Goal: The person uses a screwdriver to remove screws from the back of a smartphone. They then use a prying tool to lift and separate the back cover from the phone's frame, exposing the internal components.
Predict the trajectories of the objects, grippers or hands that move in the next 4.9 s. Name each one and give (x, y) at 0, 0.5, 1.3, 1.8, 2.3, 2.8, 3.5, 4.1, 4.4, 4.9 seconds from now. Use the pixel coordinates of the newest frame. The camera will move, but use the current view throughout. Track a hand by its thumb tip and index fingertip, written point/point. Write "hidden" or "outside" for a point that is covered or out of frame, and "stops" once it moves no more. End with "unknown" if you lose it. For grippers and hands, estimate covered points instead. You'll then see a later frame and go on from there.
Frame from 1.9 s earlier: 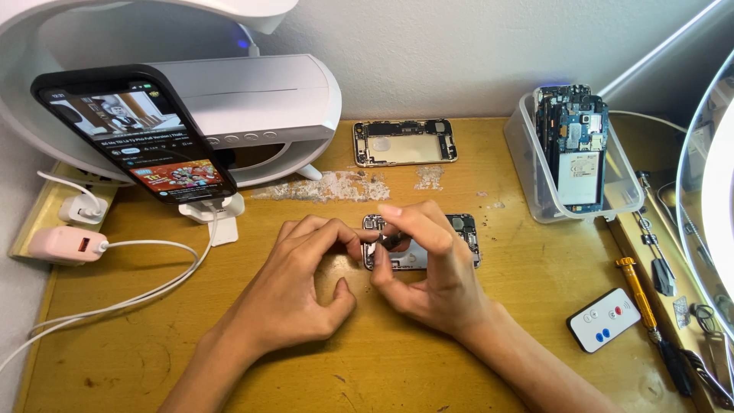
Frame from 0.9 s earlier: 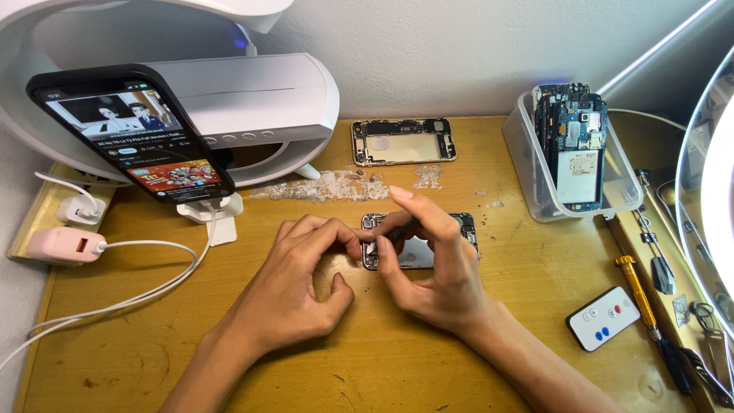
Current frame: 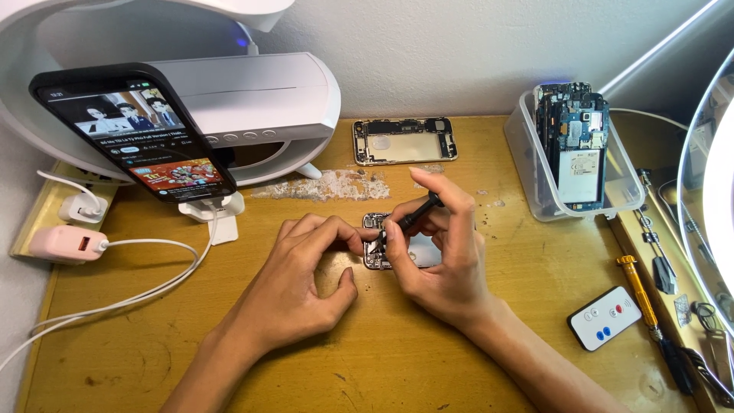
black precision screwdriver: (413, 217) (409, 222) (423, 214) (420, 216) (429, 204) (423, 206) stops
left hand: (348, 278)/(357, 258) (348, 278)/(356, 258) (372, 285)/(360, 280) (369, 292)/(363, 287) (357, 276)/(362, 254) (366, 287)/(367, 263) (378, 285)/(368, 258) (377, 292)/(369, 258) (376, 297)/(368, 259) (381, 278)/(362, 200)
right hand: (388, 225)/(418, 175) (387, 227)/(414, 182) (400, 220)/(439, 169) (397, 223)/(434, 169) (404, 208)/(449, 158) (399, 211)/(439, 160) (398, 211)/(436, 163) (396, 212)/(432, 163) stops

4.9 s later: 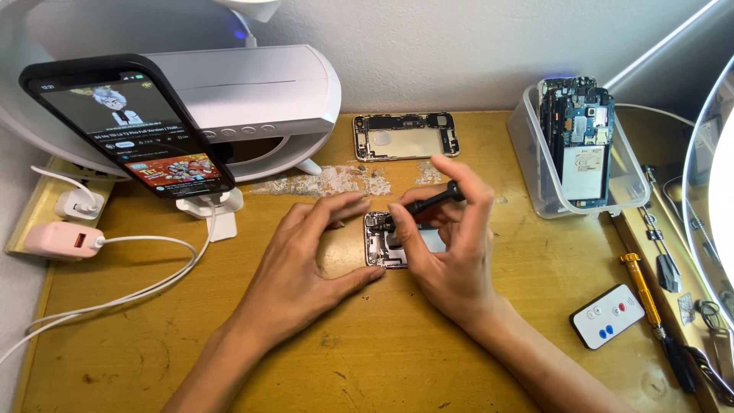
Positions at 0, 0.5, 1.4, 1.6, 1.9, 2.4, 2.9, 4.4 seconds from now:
black precision screwdriver: (420, 205) (412, 212) (378, 181) hidden hidden hidden hidden (390, 177)
opened silver smartphone with logic board: (424, 239) (422, 241) (389, 250) (374, 248) (471, 216) hidden hidden (397, 246)
left hand: (381, 276)/(362, 197) (380, 273)/(361, 201) (379, 273)/(362, 205) (379, 272)/(361, 197) (370, 273)/(359, 208) (378, 273)/(351, 210) (375, 272)/(351, 215) (381, 272)/(364, 198)
right hand: (394, 212)/(437, 163) (389, 218)/(423, 176) (346, 170)/(389, 187) (354, 191)/(361, 181) (355, 217)/(343, 192) (340, 194)/(357, 193) (356, 213)/(354, 195) (376, 171)/(356, 151)

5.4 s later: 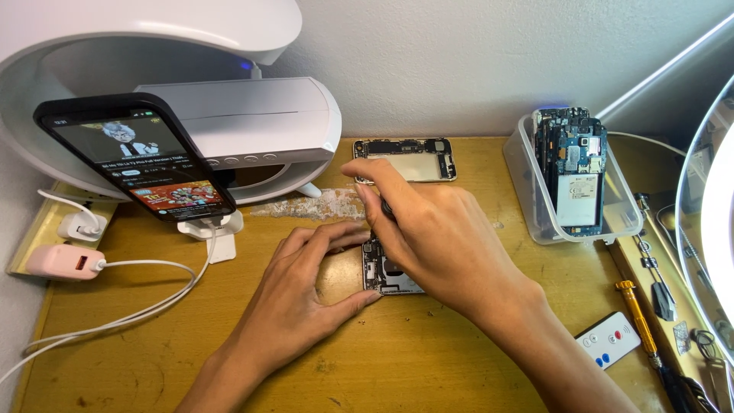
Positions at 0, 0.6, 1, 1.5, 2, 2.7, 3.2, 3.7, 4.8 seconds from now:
opened silver smartphone with logic board: (392, 274) (391, 273) (390, 274) (385, 276) (375, 277) (382, 276) (388, 251) (386, 276) (418, 266)
left hand: (378, 297)/(362, 225) (376, 297)/(361, 226) (378, 297)/(362, 226) (377, 297)/(362, 229) (378, 298)/(361, 228) (377, 297)/(362, 228) (377, 297)/(364, 226) (377, 297)/(362, 227) (346, 256)/(346, 240)
right hand: (367, 197)/(350, 172) (369, 198)/(350, 169) (365, 196)/(360, 186) (355, 205)/(364, 203) (371, 214)/(352, 185) (378, 216)/(347, 183) (372, 234)/(347, 193) (372, 209)/(355, 194) (412, 201)/(377, 185)

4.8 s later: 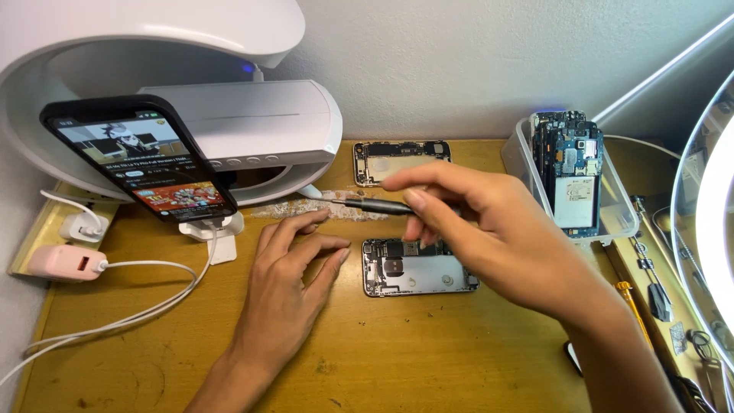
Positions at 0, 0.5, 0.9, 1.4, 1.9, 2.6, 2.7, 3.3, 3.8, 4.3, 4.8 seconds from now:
black precision screwdriver: (388, 206) (420, 236) (422, 251) (422, 254) hidden hidden hidden (425, 284) stops
opened silver smartphone with logic board: (419, 267) (419, 267) (418, 267) (417, 269) (408, 253) stops
left hand: (346, 257)/(347, 241) (348, 260)/(353, 229) (346, 271)/(373, 248) (343, 273)/(372, 250) (366, 275)/(365, 250) stops
right hand: (412, 202)/(378, 186) (429, 242)/(415, 243) (428, 258)/(421, 259) (425, 261)/(423, 260) (393, 286)/(374, 259) (398, 282)/(375, 259) (400, 284)/(374, 258) (399, 281)/(374, 255) stops

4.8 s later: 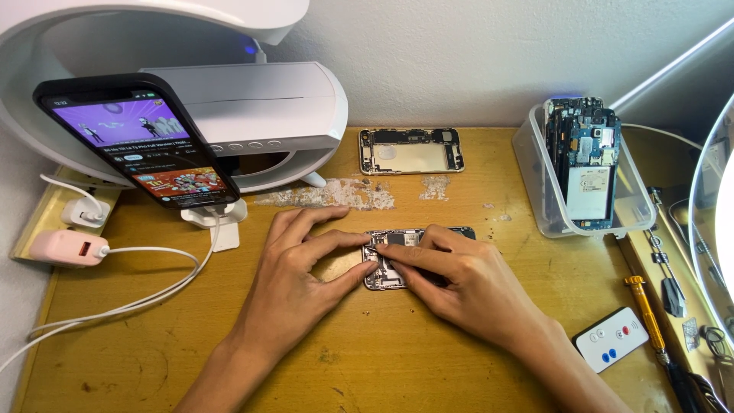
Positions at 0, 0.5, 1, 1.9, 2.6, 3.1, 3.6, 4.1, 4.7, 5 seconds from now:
black precision screwdriver: (434, 276) (432, 274) (430, 274) (428, 265) (426, 263) stops
opened silver smartphone with logic board: (413, 243) (413, 242) (412, 243) (406, 257) stops
small metal bracket: hidden (374, 253) (370, 253) (358, 244) hidden hidden hidden (300, 297) hidden hidden
left hand: (374, 265)/(369, 236) (369, 264)/(370, 239) (367, 261)/(369, 247) (357, 254)/(358, 240) (359, 253)/(354, 241) (345, 249)/(340, 242) (342, 256)/(337, 235) (350, 246)/(332, 237) (347, 229)/(348, 225) (344, 226)/(344, 220)

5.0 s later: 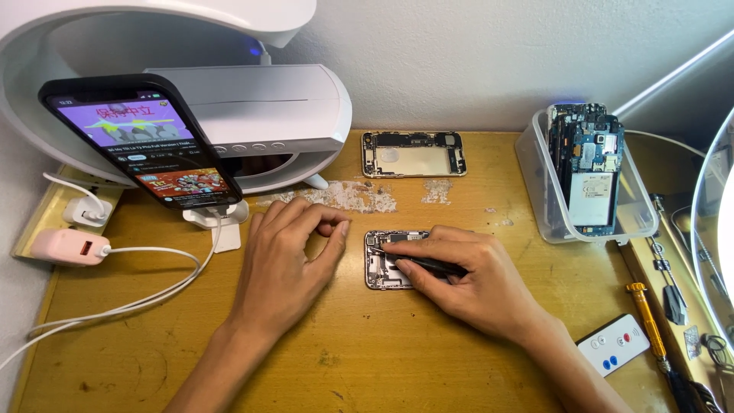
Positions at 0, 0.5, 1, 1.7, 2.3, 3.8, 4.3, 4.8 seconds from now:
black precision screwdriver: (428, 263) (430, 256) (464, 183) (459, 228) (429, 233) (421, 223) (437, 220) (440, 218)
left hand: (345, 229)/(346, 222) (373, 260)/(369, 246) (394, 290)/(379, 216) (392, 307)/(373, 241) stops
right hand: (400, 266)/(383, 245) (401, 269)/(397, 238) (446, 192)/(481, 156) (430, 232)/(485, 183) (407, 235)/(442, 197) (402, 222)/(410, 186) (424, 210)/(439, 187) (434, 206)/(451, 182)

